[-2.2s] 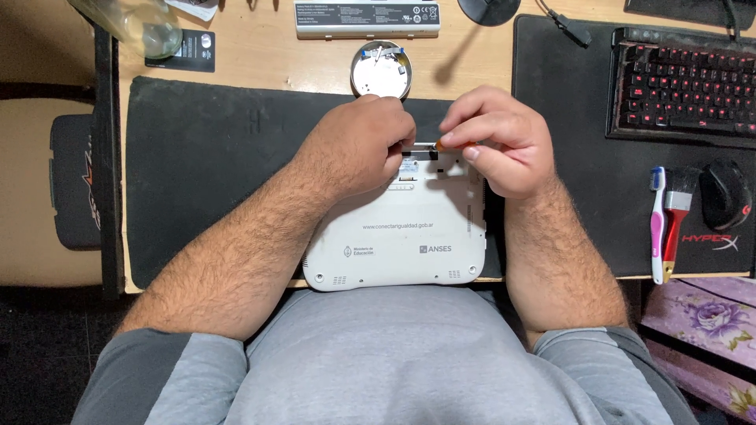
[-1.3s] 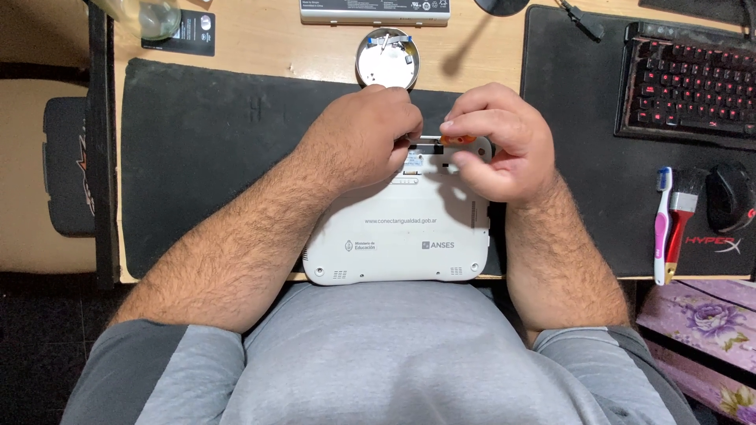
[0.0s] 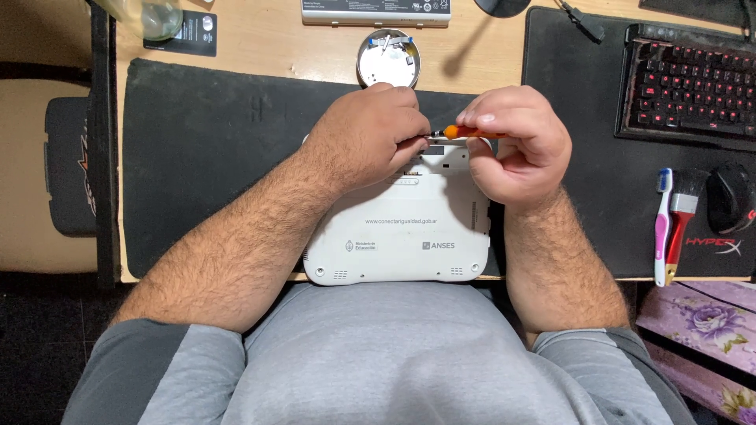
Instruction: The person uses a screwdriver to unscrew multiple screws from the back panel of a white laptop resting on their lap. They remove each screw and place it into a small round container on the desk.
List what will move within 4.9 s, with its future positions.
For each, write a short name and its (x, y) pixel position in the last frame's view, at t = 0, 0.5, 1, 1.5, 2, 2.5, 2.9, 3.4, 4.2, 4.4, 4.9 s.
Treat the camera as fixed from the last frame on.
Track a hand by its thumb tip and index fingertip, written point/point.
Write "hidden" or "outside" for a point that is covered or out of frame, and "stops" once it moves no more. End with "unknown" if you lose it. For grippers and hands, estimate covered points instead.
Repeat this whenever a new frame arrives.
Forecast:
orange and red screwdriver: (470, 131) (477, 116) (474, 115) (428, 120) (425, 136) (425, 134) (424, 137) (423, 144) (418, 139) (415, 138) (406, 141)
left hand: (427, 137)/(418, 136) (376, 70)/(382, 61) (376, 75)/(380, 67) (346, 127)/(357, 124) (354, 136)/(369, 137) (354, 135)/(369, 135) (353, 135)/(368, 140) (352, 135)/(369, 139) (353, 137)/(368, 138) (375, 143)/(374, 137) (389, 148)/(386, 138)
right hand: (466, 134)/(478, 124) (480, 118)/(485, 106) (470, 117)/(486, 102) (416, 129)/(434, 101) (413, 138)/(425, 125) (411, 135)/(424, 124) (410, 139)/(426, 127) (407, 147)/(431, 134) (405, 148)/(416, 125) (402, 141)/(405, 128) (420, 138)/(392, 141)

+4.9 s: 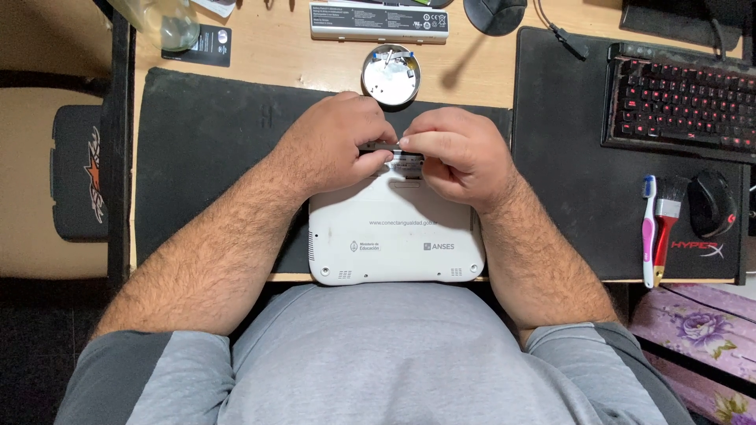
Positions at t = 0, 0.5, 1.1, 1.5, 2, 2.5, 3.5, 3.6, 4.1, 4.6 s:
orange and red screwdriver: (410, 145) (420, 143) (415, 146) (426, 149) (423, 149) (419, 147) (426, 149) (426, 146) (419, 147) (415, 146)
right hand: (422, 143)/(397, 145) (419, 144)/(411, 132) (428, 150)/(418, 152) (419, 160)/(416, 134) (414, 169)/(423, 156) (415, 164)/(421, 153) (410, 147)/(417, 145) (413, 145)/(413, 139) (418, 141)/(412, 145) (416, 143)/(412, 146)

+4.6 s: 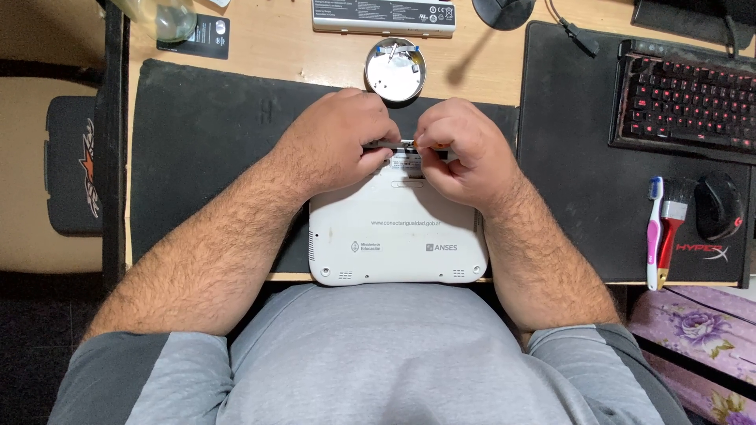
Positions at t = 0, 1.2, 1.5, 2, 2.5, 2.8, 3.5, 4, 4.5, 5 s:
orange and red screwdriver: (422, 145) (440, 137) (440, 138) (445, 131) (449, 126) (452, 125) (395, 145) (391, 145) (378, 144) (381, 140)
left hand: (395, 150)/(393, 140) (406, 138)/(406, 129) (410, 135)/(403, 133) (390, 109)/(386, 108) (381, 84)/(389, 75) (379, 82)/(386, 74) (362, 142)/(366, 138) (362, 142)/(365, 137) (360, 139)/(364, 137) (369, 144)/(370, 137)
right hand: (422, 142)/(419, 145) (435, 138)/(453, 145) (435, 138)/(452, 145) (443, 135)/(462, 141) (443, 128)/(465, 133) (441, 126)/(463, 122) (395, 152)/(396, 145) (390, 153)/(393, 146) (370, 147)/(357, 121) (371, 137)/(374, 119)

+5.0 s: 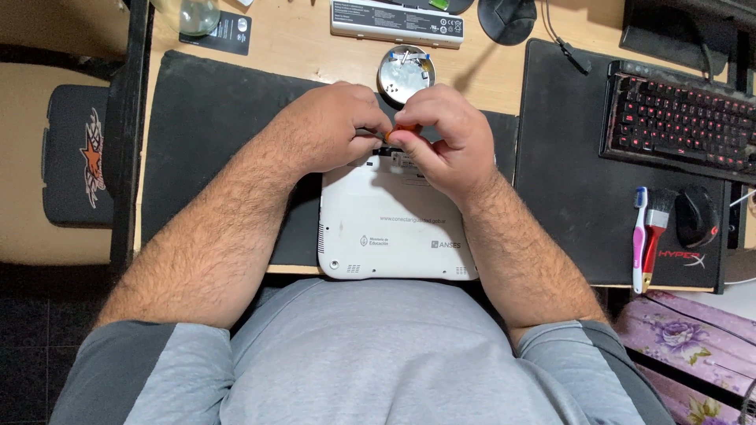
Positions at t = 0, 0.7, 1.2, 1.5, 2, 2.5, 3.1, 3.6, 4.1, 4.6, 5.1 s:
left hand: (382, 142)/(382, 136) (390, 142)/(384, 138) (385, 139)/(379, 137) (387, 138)/(386, 135) (402, 145)/(388, 146) (403, 154)/(391, 142) (398, 153)/(385, 143) (399, 156)/(383, 143) (394, 155)/(376, 139) (395, 151)/(383, 146) (399, 158)/(386, 145)
right hand: (390, 133)/(394, 115) (394, 141)/(394, 125) (397, 137)/(394, 124) (394, 138)/(394, 127) (406, 138)/(386, 133) (395, 148)/(389, 130) (398, 151)/(389, 138) (396, 156)/(388, 142) (397, 164)/(390, 132) (409, 148)/(390, 129) (405, 148)/(388, 133)

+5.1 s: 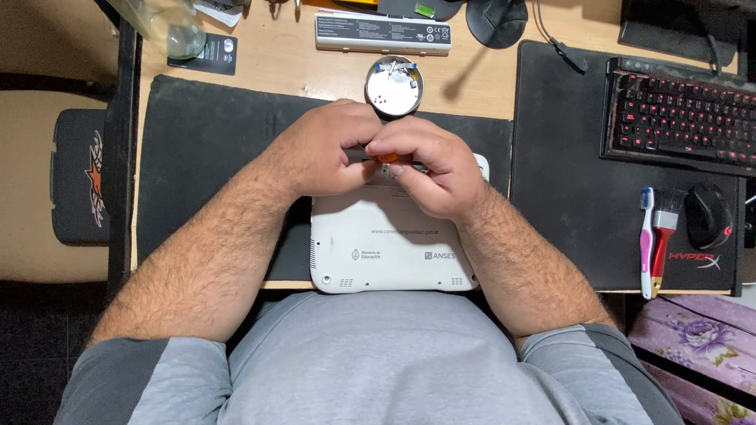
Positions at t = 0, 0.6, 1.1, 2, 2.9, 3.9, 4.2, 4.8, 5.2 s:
orange and red screwdriver: (391, 157) (388, 154) (392, 143) (435, 115) (475, 100) (519, 112) (531, 109) (525, 133) (520, 133)
left hand: (386, 169)/(371, 157) (378, 165)/(367, 156) (359, 149)/(359, 139) (373, 97)/(375, 92) (358, 91)/(365, 93) (365, 156)/(383, 152) (365, 146)/(381, 154) (379, 148)/(383, 154) (370, 156)/(381, 154)
right hand: (386, 162)/(368, 147) (385, 161)/(371, 140) (383, 152)/(375, 122) (437, 124)/(441, 97) (484, 104)/(501, 74) (527, 98)/(535, 77) (545, 94)/(556, 73) (529, 124)/(540, 107) (520, 126)/(530, 109)

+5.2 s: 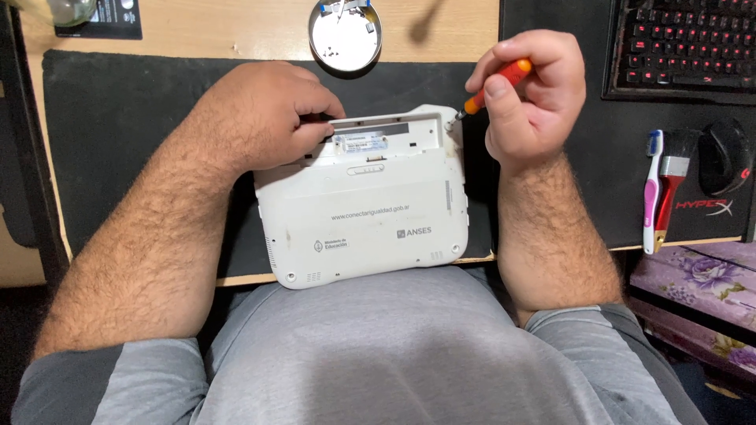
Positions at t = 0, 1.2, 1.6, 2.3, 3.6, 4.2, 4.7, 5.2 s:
white laptop: (363, 198) (332, 215) (336, 236) (335, 227) (341, 186) (337, 194) (340, 202) (348, 206)
orange and red screwdriver: (494, 87) (512, 181) (449, 251) (462, 197) (456, 110) (451, 115) (447, 109) (448, 121)
left hand: (324, 127)/(339, 122) (245, 154)/(253, 126) (259, 240)/(269, 191) (314, 302)/(314, 282) (347, 148)/(349, 109) (349, 148)/(350, 110) (354, 148)/(353, 107) (361, 158)/(355, 116)
right hand: (492, 79)/(506, 53) (513, 166)/(520, 150) (425, 264)/(431, 243) (444, 217)/(460, 199) (445, 112)/(452, 100) (438, 117)/(445, 105) (465, 96)/(437, 95) (459, 109)/(456, 107)

